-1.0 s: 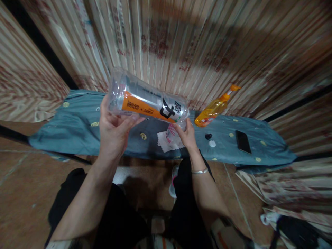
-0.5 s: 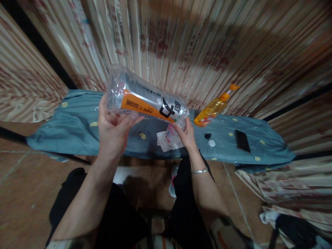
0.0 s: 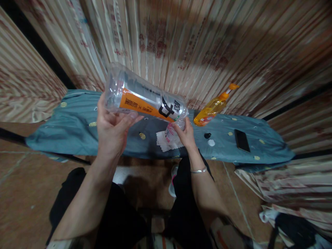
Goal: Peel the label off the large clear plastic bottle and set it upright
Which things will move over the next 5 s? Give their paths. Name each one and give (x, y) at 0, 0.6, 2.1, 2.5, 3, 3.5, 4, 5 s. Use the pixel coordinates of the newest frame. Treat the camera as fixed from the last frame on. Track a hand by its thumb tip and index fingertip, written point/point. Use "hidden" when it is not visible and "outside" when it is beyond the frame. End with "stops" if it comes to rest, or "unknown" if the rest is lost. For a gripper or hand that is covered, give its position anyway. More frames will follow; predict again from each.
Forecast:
left hand: (138, 115)/(114, 90) (138, 115)/(116, 94) (141, 119)/(116, 93) (142, 120)/(116, 93) (143, 118)/(117, 95) (144, 118)/(119, 96) (143, 118)/(118, 95) (143, 118)/(115, 91)

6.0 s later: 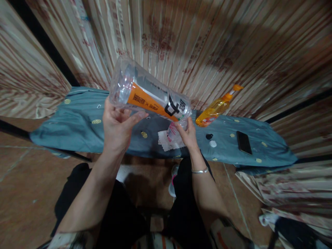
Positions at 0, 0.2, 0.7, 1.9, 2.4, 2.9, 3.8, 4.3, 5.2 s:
left hand: (147, 116)/(127, 98) (146, 116)/(127, 96) (148, 114)/(127, 94) (149, 114)/(127, 93) (150, 115)/(127, 95) (149, 114)/(128, 95) (148, 112)/(126, 91) (151, 115)/(128, 92) (150, 110)/(131, 96)

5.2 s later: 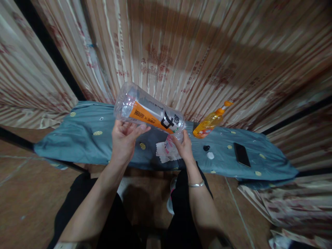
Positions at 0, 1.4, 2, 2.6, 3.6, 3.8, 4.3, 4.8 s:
large clear plastic bottle with orange label: (149, 113) (151, 109) (150, 108) (151, 107) (152, 106) stops
left hand: (148, 126)/(132, 113) (152, 123)/(136, 113) (156, 124)/(138, 113) (157, 124)/(139, 113) (158, 124)/(141, 114) (155, 124)/(140, 113) stops

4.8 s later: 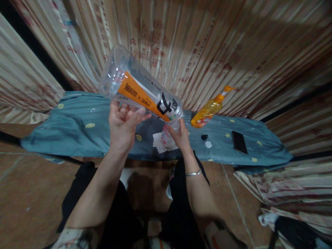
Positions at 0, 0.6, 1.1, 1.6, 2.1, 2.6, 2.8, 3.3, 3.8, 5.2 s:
large clear plastic bottle with orange label: (142, 89) (143, 88) (144, 88) (144, 87) (144, 88) (145, 88) (145, 88) (145, 86) (146, 87) (146, 83)
left hand: (146, 112)/(129, 97) (147, 112)/(129, 96) (147, 111)/(129, 97) (149, 110)/(131, 96) (149, 111)/(131, 96) (150, 111)/(131, 96) (150, 111)/(132, 95) (151, 110)/(132, 94) (151, 109)/(133, 95) (152, 107)/(133, 91)

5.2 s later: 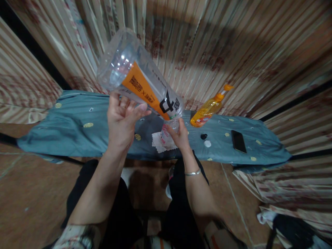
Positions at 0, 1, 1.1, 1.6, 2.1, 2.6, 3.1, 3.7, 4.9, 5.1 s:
large clear plastic bottle with orange label: (143, 82) (142, 92) (140, 95) (140, 108) (139, 114) (132, 117) (127, 116) stops
left hand: (150, 106)/(130, 90) (149, 107)/(134, 99) (146, 107)/(135, 101) (131, 107)/(131, 108) (124, 117)/(135, 117) (123, 127)/(137, 122) (123, 127)/(135, 122) (154, 128)/(153, 126) (177, 139)/(168, 124) (176, 139)/(168, 126)
right hand: (166, 125)/(171, 119) (166, 125)/(171, 119) (166, 125)/(171, 119) (166, 125)/(172, 117) (166, 125)/(172, 118) (166, 126)/(172, 118) (167, 126)/(173, 118) (166, 125)/(172, 117) (193, 131)/(198, 124) (195, 133)/(197, 130)

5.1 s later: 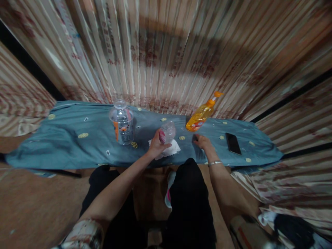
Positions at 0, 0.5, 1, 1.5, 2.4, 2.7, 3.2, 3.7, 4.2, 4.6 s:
black bottle cap: (195, 138) (186, 121) (173, 121) stops
right hand: (191, 138)/(193, 134) (182, 128)/(180, 121) (175, 125)/(169, 122) (169, 127)/(171, 119) (168, 124)/(170, 120) (168, 125)/(171, 120) (169, 126)/(172, 121) (168, 126)/(172, 120) (169, 126)/(172, 122) (164, 125)/(174, 121)

